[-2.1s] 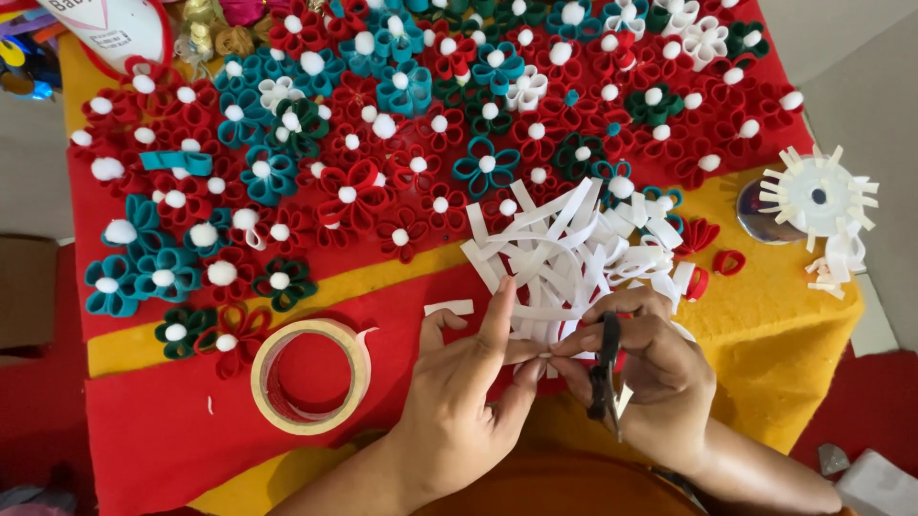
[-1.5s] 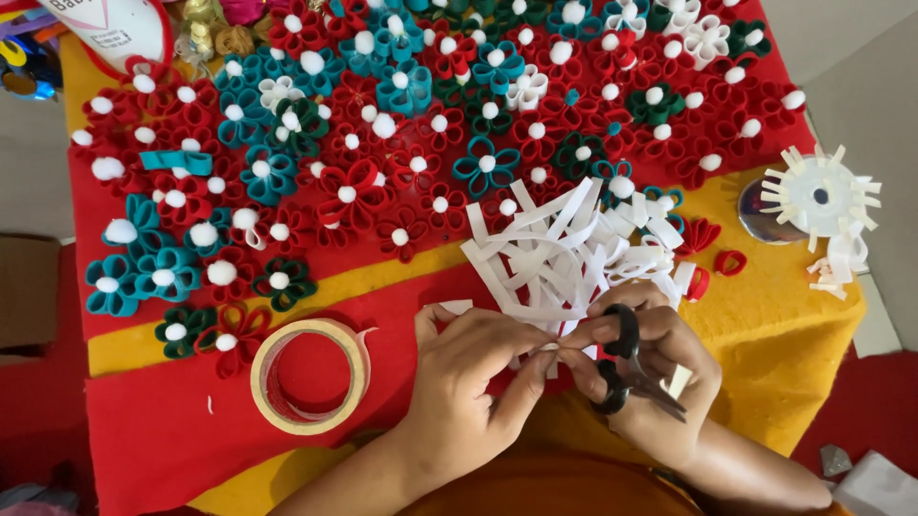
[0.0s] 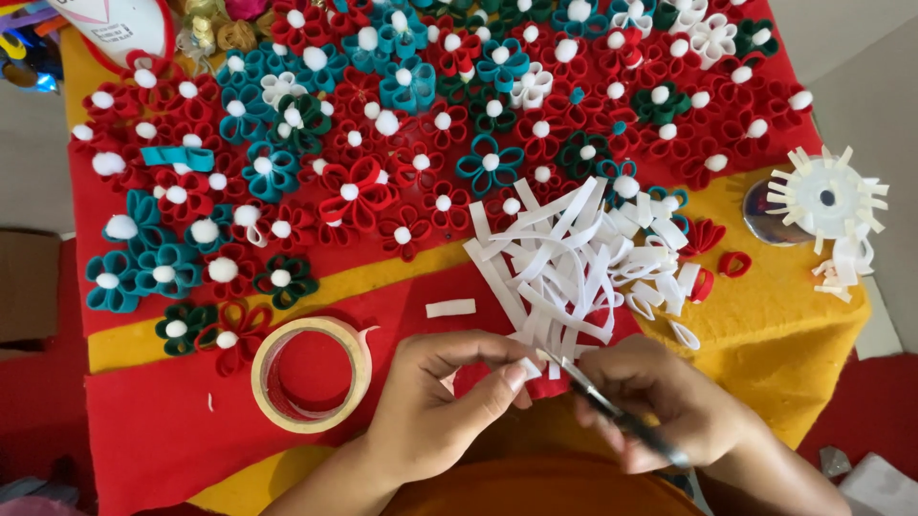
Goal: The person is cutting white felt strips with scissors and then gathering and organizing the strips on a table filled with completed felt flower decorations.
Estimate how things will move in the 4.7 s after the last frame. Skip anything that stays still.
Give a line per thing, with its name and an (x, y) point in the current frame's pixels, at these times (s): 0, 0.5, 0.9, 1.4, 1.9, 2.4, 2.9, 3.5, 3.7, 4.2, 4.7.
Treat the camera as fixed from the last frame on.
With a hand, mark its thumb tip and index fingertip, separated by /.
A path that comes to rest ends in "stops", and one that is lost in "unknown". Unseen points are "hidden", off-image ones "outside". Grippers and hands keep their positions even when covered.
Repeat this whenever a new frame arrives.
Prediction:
black-handled scissors: (610, 407) (644, 382) (615, 376) (574, 379) (578, 362) (578, 341) (751, 271) (644, 311) (643, 297) (781, 262) (609, 263)
masking tape roll: (311, 373) (311, 373) (311, 373) (311, 373) (311, 373) (311, 373) (311, 373) (311, 373) (311, 373) (339, 368) (360, 377)
folded white felt loop: (522, 370) (505, 408) (513, 410) (515, 412) (518, 410) (519, 407) (516, 354) (505, 303) (470, 313) (486, 282) (500, 254)
left hand: (524, 372)/(538, 370) (533, 409)/(540, 417) (542, 416)/(540, 425) (526, 418)/(515, 430) (528, 415)/(548, 413) (548, 420)/(544, 414) (531, 354)/(533, 360) (521, 301)/(527, 301) (509, 304)/(510, 320) (386, 424)/(386, 413) (492, 250)/(500, 243)
right hand: (617, 447)/(601, 423) (685, 361)/(666, 346) (637, 369)/(614, 371) (614, 403)/(586, 391) (603, 388)/(590, 371) (599, 365)/(611, 349) (658, 298)/(692, 248) (554, 304)/(591, 282) (561, 288)/(602, 267) (694, 276)/(743, 244) (532, 275)/(561, 234)

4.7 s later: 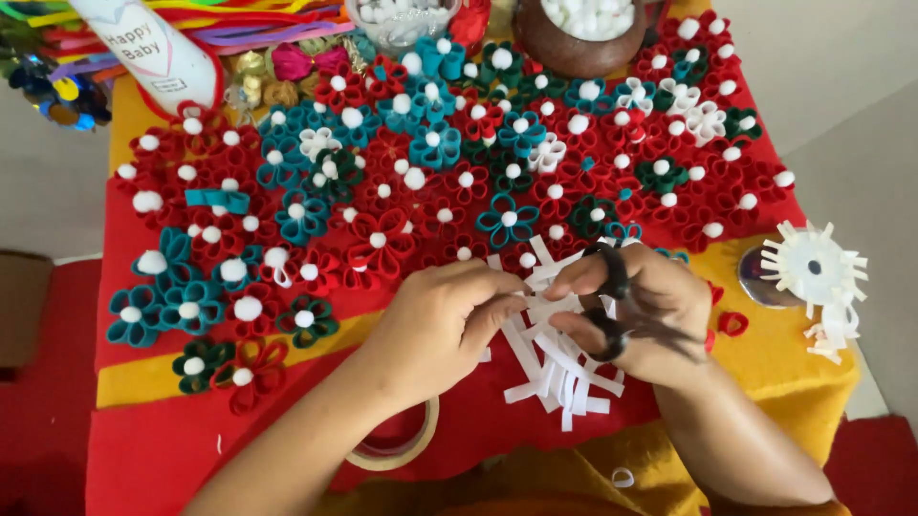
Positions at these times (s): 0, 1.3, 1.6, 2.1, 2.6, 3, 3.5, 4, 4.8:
black-handled scissors: (624, 315) (600, 298) (593, 298) (589, 301) (605, 312) (605, 304) (601, 281) (541, 311) (630, 305)
folded white felt loop: (525, 302) (500, 300) (497, 299) (498, 303) (494, 301) (508, 302) (490, 292) (477, 286) (499, 295)
left hand: (517, 298)/(524, 292) (517, 291)/(528, 291) (520, 293)/(530, 290) (520, 299)/(526, 295) (518, 293)/(524, 292) (523, 297)/(525, 294) (519, 292)/(518, 282) (500, 279)/(508, 278) (521, 291)/(520, 278)
right hand: (553, 323)/(582, 288) (542, 301)/(561, 281) (537, 301)/(554, 281) (531, 305)/(549, 282) (535, 308)/(555, 285) (532, 306)/(553, 286) (539, 304)/(557, 276) (527, 381)/(533, 339) (542, 304)/(568, 293)

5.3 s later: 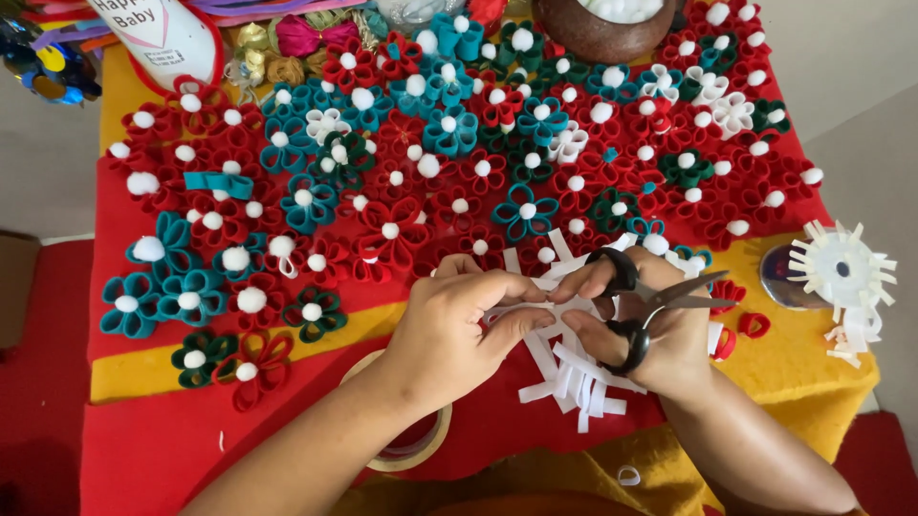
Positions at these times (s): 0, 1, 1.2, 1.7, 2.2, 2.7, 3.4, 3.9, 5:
black-handled scissors: (645, 304) (641, 320) (641, 317) (636, 323) (637, 314) (631, 318) (642, 300) (634, 311) (661, 270)
folded white felt loop: (525, 307) (523, 303) (523, 304) (526, 304) (535, 297) (539, 299) (539, 289) (541, 295) (488, 352)
left hand: (551, 309)/(545, 293) (541, 301)/(544, 293) (538, 300)/(547, 292) (542, 304)/(545, 292) (535, 294)/(540, 290) (536, 297)/(543, 292) (526, 285)/(535, 280) (537, 302)/(542, 291) (430, 314)/(445, 332)
right hand: (545, 318)/(569, 296) (556, 311)/(585, 299) (552, 310)/(583, 297) (548, 318)/(581, 301) (543, 314)/(578, 293) (552, 311)/(581, 299) (550, 304)/(584, 288) (562, 302)/(593, 300) (580, 294)/(602, 273)

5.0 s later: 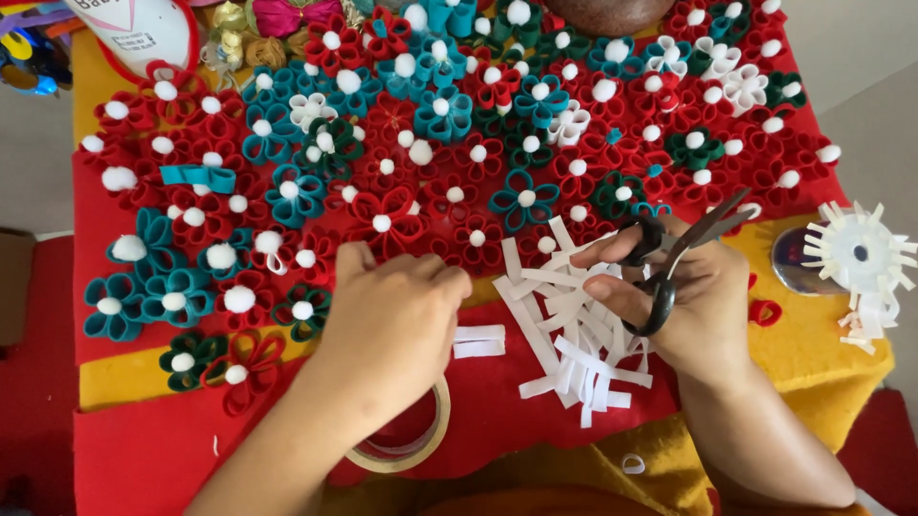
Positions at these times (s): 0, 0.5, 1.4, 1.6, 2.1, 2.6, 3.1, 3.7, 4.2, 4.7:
black-handled scissors: (671, 258) (665, 259) (639, 247) (618, 253) (585, 277) (848, 306) (855, 347) (789, 324) (810, 336) (810, 336)
left hand: (428, 307)/(444, 324) (419, 333)/(424, 361) (453, 338)/(446, 338) (473, 335)/(447, 337) (479, 353)/(471, 322) (479, 346)/(481, 319) (482, 377)/(490, 325) (486, 363)/(482, 324) (484, 342)/(488, 325) (518, 409)/(480, 350)
right hand: (584, 284)/(608, 261) (586, 283)/(608, 262) (562, 293)/(622, 171) (554, 295)/(608, 183) (564, 283)/(573, 231) (792, 302)/(824, 248) (840, 361)/(889, 350) (799, 344)/(811, 343) (585, 376)/(540, 318) (640, 310)/(610, 299)

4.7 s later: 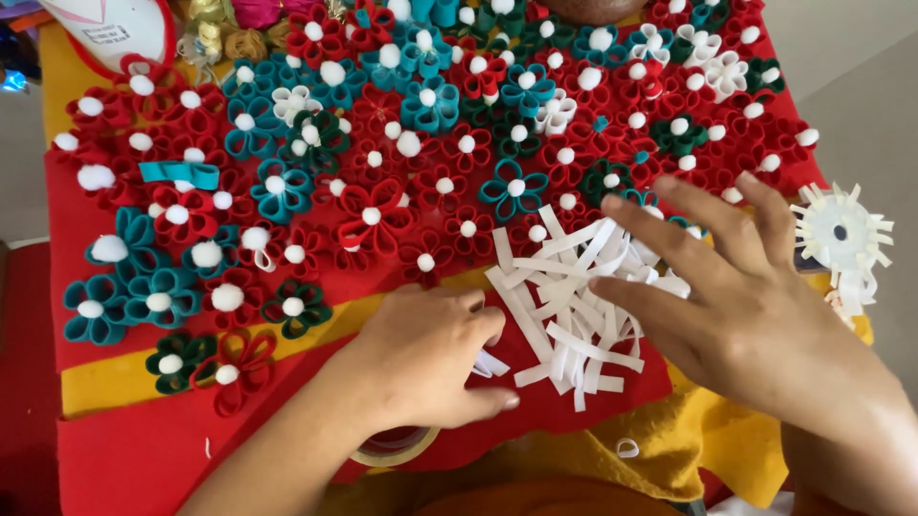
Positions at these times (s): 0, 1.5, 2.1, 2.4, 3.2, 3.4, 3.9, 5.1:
bunch of white felt strips: hidden (540, 257) (564, 303) (553, 341) (542, 302) (524, 304) (471, 270) (538, 283)
left hand: (515, 401)/(475, 343) (512, 293)/(496, 292) (539, 302)/(573, 300) (535, 304)/(588, 313) (543, 304)/(565, 280) (530, 282)/(548, 265) (460, 222)/(483, 232) (532, 285)/(562, 252)
right hand: (635, 296)/(606, 286) (645, 297)/(613, 297) (647, 284)/(645, 270) (578, 313)/(574, 297) (547, 301)/(554, 297) (524, 325)/(525, 305) (649, 332)/(628, 334) (532, 309)/(533, 301)

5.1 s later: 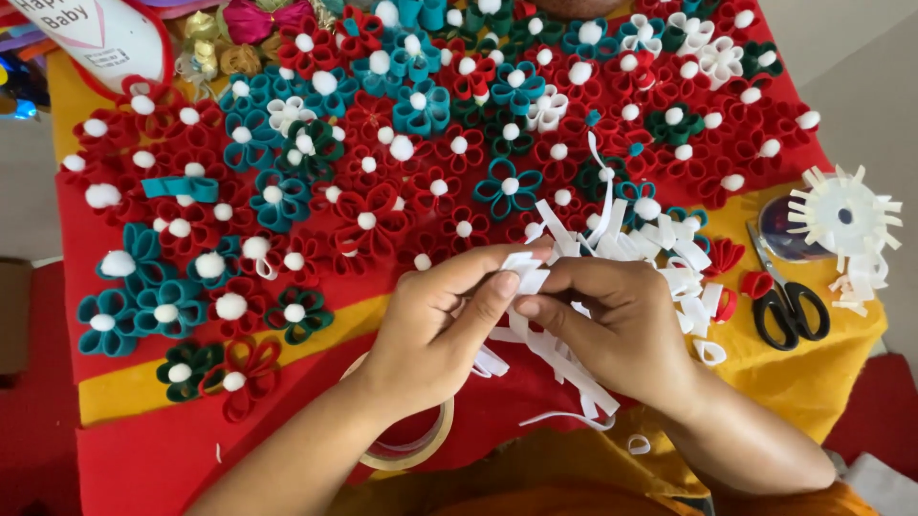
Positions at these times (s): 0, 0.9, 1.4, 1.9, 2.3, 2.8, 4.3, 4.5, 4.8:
bunch of white felt strips: (524, 280) (427, 259) (447, 257) (501, 269) (513, 269) (476, 270) (497, 283) (472, 293) (440, 275)
left hand: (513, 281)/(545, 247) (404, 228)/(449, 220) (438, 226)/(483, 207) (502, 274)/(547, 240) (515, 283)/(551, 281) (489, 259)/(533, 229) (517, 292)/(559, 251) (464, 242)/(532, 247) (415, 209)/(457, 227)
right hand: (520, 305)/(522, 298) (522, 312)/(536, 311) (548, 325)/(563, 324) (527, 288)/(531, 277) (533, 287)/(538, 234) (564, 426)/(583, 426) (514, 300)/(507, 307) (501, 377)/(520, 365) (626, 261)/(615, 264)

